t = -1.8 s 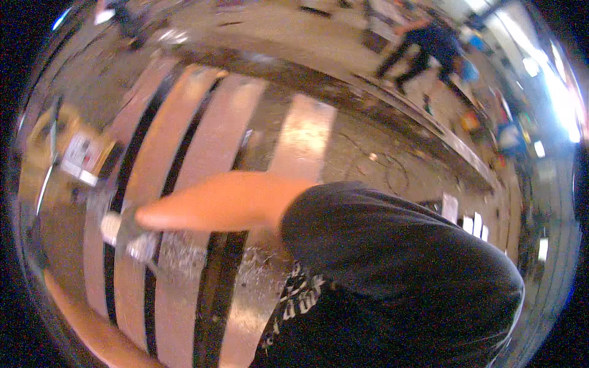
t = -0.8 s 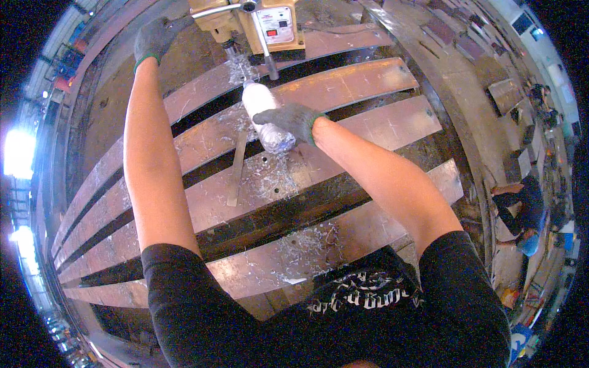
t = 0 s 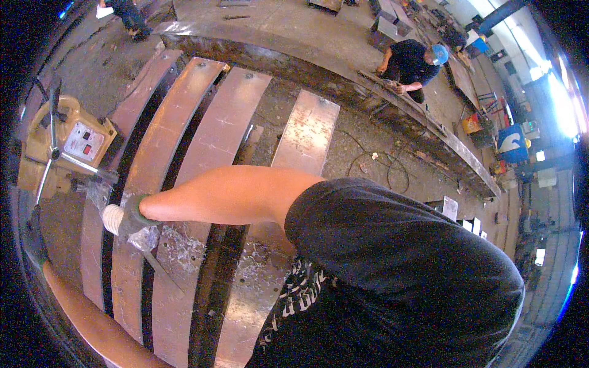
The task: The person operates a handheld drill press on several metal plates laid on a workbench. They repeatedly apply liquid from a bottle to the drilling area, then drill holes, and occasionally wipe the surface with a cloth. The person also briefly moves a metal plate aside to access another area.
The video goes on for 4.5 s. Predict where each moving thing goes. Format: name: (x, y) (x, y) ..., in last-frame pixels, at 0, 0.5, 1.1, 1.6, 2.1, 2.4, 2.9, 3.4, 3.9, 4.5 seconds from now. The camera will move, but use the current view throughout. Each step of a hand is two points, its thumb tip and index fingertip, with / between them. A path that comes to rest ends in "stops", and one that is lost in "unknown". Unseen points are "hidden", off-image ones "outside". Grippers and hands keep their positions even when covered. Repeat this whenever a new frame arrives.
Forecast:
right hand: (115, 236)/(122, 228) (113, 236)/(120, 229) (114, 235)/(121, 228) (112, 237)/(119, 230) (111, 238)/(117, 232) (113, 236)/(120, 230) (125, 241)/(134, 237) (127, 236)/(135, 228) (126, 241)/(135, 230) (129, 232)/(139, 222)

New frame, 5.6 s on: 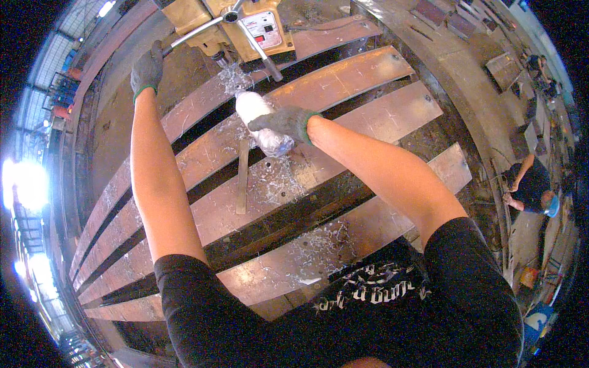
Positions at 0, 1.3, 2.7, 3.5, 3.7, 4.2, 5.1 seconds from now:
plastic bottle of white coolant: (263, 124) (246, 126) (240, 125) (244, 125) (246, 121) stops
three-spoke drill feed handle: (231, 17) (208, 24) (197, 28) (203, 23) stops
left hand: (159, 42)/(155, 55) (155, 64)/(151, 60) (142, 67)/(143, 62) (163, 53)/(166, 52) (148, 57)/(155, 55) (152, 64)/(154, 57) (154, 62)/(155, 59)
right hand: (251, 128)/(260, 129) (226, 133)/(238, 130) (223, 136)/(235, 131) (228, 124)/(240, 118) (223, 122)/(236, 115) (219, 129)/(232, 120) (219, 128)/(232, 118)

